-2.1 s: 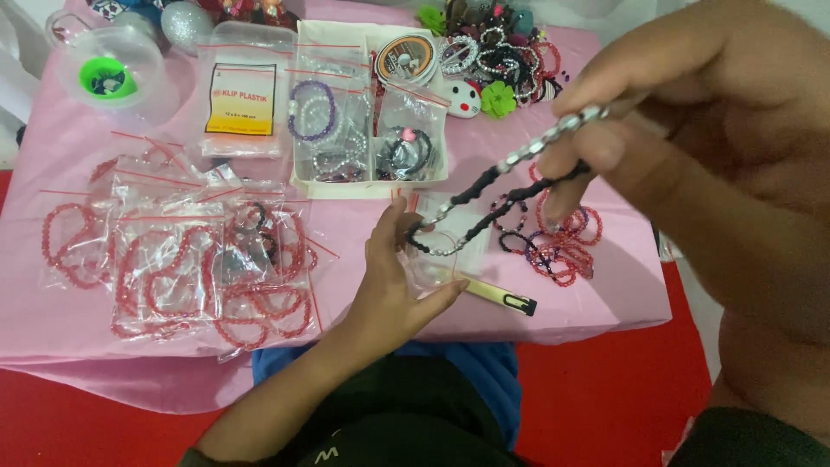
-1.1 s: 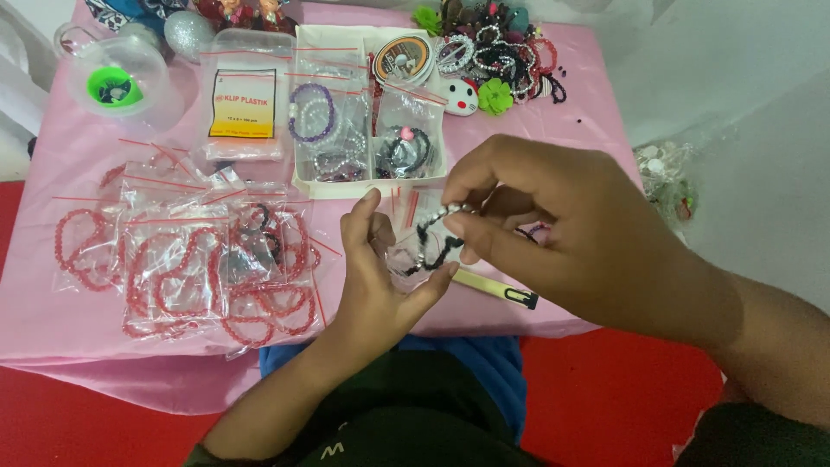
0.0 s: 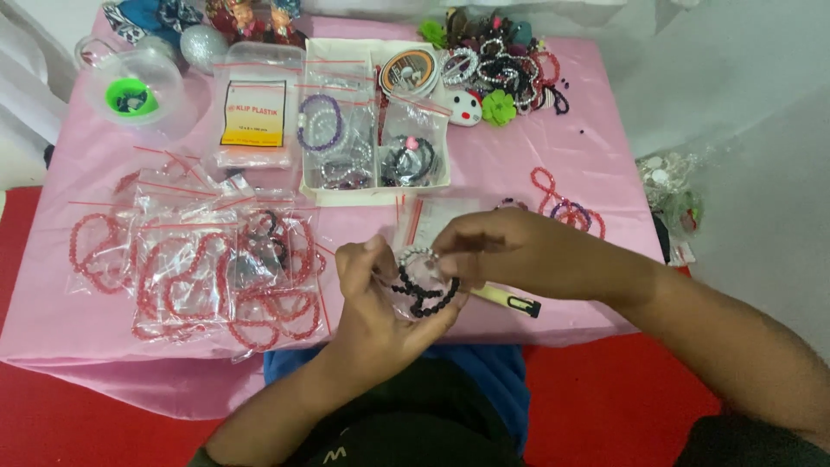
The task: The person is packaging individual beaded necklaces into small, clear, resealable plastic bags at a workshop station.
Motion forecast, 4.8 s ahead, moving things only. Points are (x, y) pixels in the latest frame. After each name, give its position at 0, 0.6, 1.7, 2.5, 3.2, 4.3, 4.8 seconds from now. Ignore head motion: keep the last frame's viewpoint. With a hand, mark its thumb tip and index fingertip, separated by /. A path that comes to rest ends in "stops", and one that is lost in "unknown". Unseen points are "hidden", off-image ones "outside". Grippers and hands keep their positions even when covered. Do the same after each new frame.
black and silver beaded necklace: (425, 280) (416, 288) (442, 300) (420, 271) (432, 274) (431, 315) (457, 350)
small clear zip bag: (418, 288) (414, 291) (438, 306) (414, 266) (430, 263) (431, 312) (450, 345)
left hand: (456, 294)/(371, 237) (453, 296)/(392, 213) (429, 280)/(424, 276) (399, 248)/(401, 244) (444, 301)/(444, 259) (409, 297)/(413, 289) (421, 330)/(430, 336)
right hand: (440, 264)/(433, 275) (435, 286)/(424, 278) (459, 238)/(464, 237) (452, 246)/(446, 232) (462, 225)/(439, 224) (456, 316)/(450, 319) (430, 349)/(429, 336)

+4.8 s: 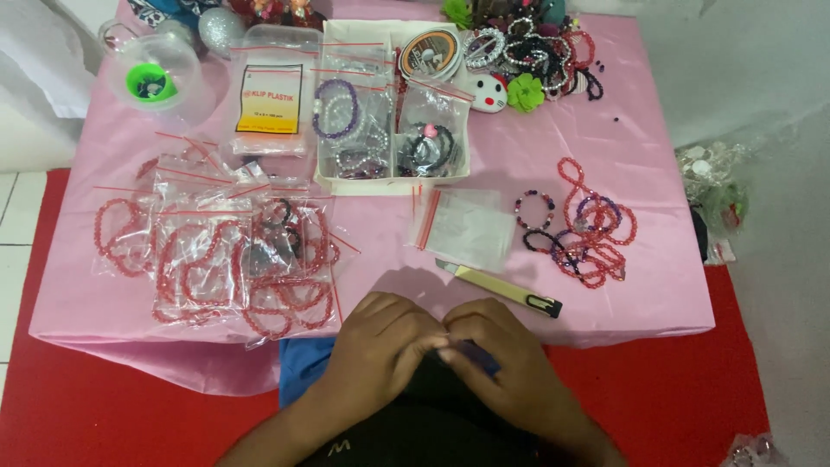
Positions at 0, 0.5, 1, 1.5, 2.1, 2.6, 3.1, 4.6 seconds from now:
black and silver beaded necklace: (472, 355) (420, 340) (398, 317) (404, 326) (425, 145) stops
small clear zip bag: (464, 350) (419, 335) (410, 314) (407, 316) (429, 133) stops
small clear zip bag: hidden hidden hidden hidden hidden hidden (469, 219) (455, 265)
left hand: (434, 334)/(444, 340) (396, 308)/(406, 316) (374, 289)/(379, 293) (366, 287)/(364, 279) (376, 275)/(371, 255) (389, 279)/(385, 263) (381, 273)/(379, 263) (417, 284)/(409, 239)
right hand: (443, 354)/(443, 340) (440, 347)/(433, 342) (444, 334)/(441, 336) (413, 335)/(414, 333) (442, 172)/(444, 140) (424, 191)/(437, 177) (434, 243)/(440, 242) (502, 249)/(495, 250)

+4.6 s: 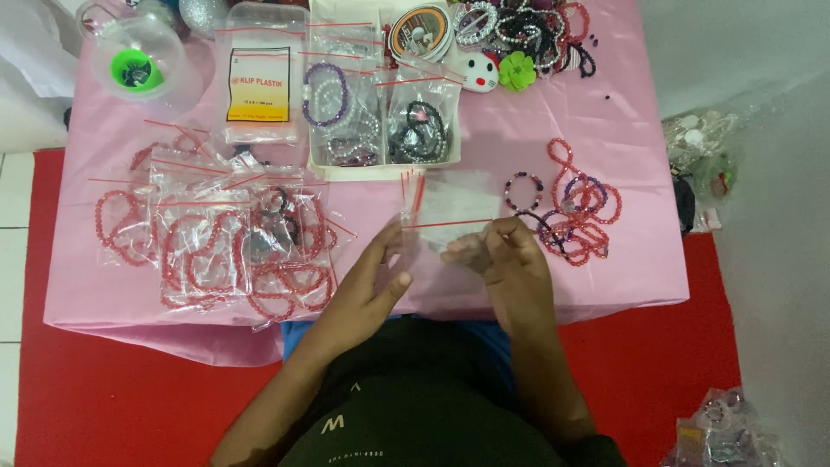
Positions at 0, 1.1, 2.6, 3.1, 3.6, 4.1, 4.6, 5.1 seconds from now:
small clear zip bag: (447, 249) (412, 297) (407, 307) (416, 292) (428, 303) (430, 319) (420, 306) (411, 292)
left hand: (412, 272)/(402, 228) (384, 297)/(383, 269) (406, 306)/(404, 318) (403, 320)/(390, 335) (437, 352)/(423, 348) (395, 305)/(400, 289) (383, 307)/(369, 317) (369, 293)/(383, 286)
right hand: (490, 235)/(485, 236) (438, 312)/(438, 312) (411, 309)/(427, 327) (432, 306)/(441, 314) (416, 307)/(415, 298) (428, 330)/(416, 311) (423, 360)/(423, 287) (454, 308)/(445, 280)

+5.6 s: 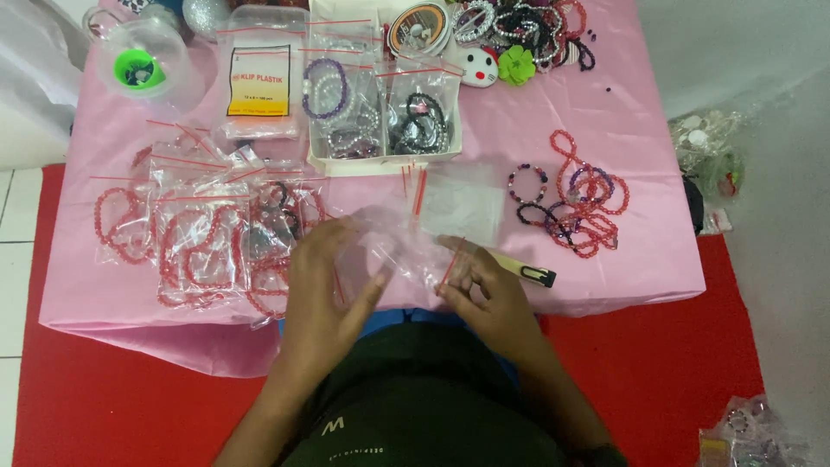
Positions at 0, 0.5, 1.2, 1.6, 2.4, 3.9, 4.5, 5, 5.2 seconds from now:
small clear zip bag: (405, 257) (411, 267) (425, 300) (423, 288) (419, 272) (435, 265) (441, 273) (438, 283) (447, 269)
black and red beaded necklace: (551, 224) (551, 224) (551, 224) (544, 220) (604, 183) (436, 272) (444, 276) (443, 279) (448, 266)
left hand: (390, 271)/(358, 228) (413, 291)/(400, 301) (440, 320)/(430, 282) (443, 323)/(423, 260) (441, 300)/(410, 227) (472, 279)/(425, 204) (483, 298)/(427, 231) (461, 299)/(452, 283) (417, 285)/(409, 282)
right hand: (439, 294)/(445, 239) (426, 281)/(421, 280) (449, 289)/(430, 291) (550, 216)/(549, 214) (643, 140)/(641, 138) (470, 250)/(460, 239) (468, 264)/(461, 262) (474, 253)/(461, 246) (493, 239)/(481, 233)

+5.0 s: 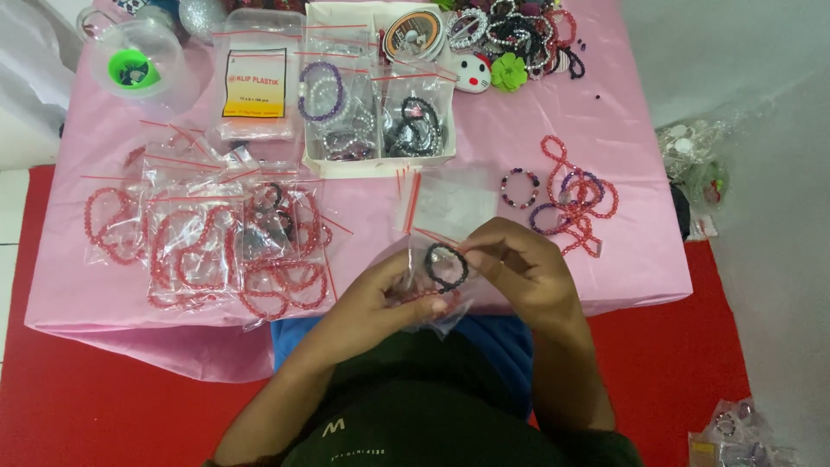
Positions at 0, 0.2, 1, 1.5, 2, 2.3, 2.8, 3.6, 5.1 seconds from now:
small clear zip bag: (434, 283) (442, 270) (421, 251) (423, 288) (428, 290) (426, 296) (420, 302) (401, 281) (415, 110)
black and red beaded necklace: (440, 279) (444, 267) (427, 254) (430, 307) (432, 309) (428, 312) (417, 304) (398, 291) (413, 118)
left hand: (457, 298)/(448, 282) (413, 286)/(405, 283) (411, 295)/(388, 229) (405, 278)/(409, 246) (406, 276)/(409, 278) (408, 276)/(410, 282) (416, 292)/(417, 293) (373, 256)/(374, 266) (362, 247)/(359, 230)
right hand: (470, 253)/(457, 246) (488, 240)/(476, 233) (478, 241)/(472, 239) (455, 287)/(451, 289) (447, 298)/(446, 300) (445, 309)/(443, 309) (419, 297)/(416, 293) (431, 274)/(426, 280) (434, 111)/(454, 79)

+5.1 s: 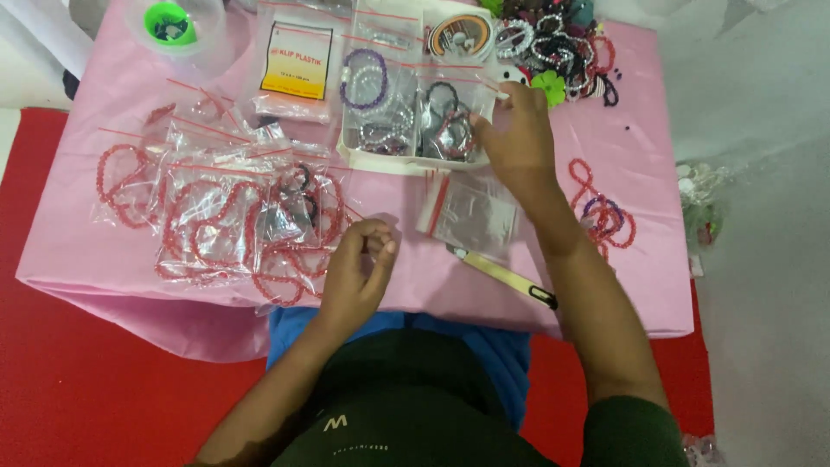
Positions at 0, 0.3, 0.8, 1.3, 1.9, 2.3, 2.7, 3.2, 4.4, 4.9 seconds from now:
small clear zip bag: hidden hidden (478, 207) (478, 207) (478, 207) (473, 208) (488, 209) (462, 239) (418, 293) (428, 296)
left hand: (392, 246)/(389, 229) (396, 244)/(391, 231) (395, 243)/(392, 233) (399, 245)/(397, 235) (399, 245)/(398, 236) (399, 244)/(397, 236) (400, 246)/(398, 238) (408, 260)/(417, 231) (431, 307)/(413, 290) (433, 308)/(426, 320)
right hand: (475, 118)/(498, 90) (458, 165)/(454, 161) (432, 248)/(444, 231) (436, 238)/(446, 222) (444, 240)/(443, 228) (457, 227)/(456, 229) (510, 203)/(508, 196) (494, 249)/(502, 239) (439, 304)/(437, 300) (437, 324)/(429, 317)

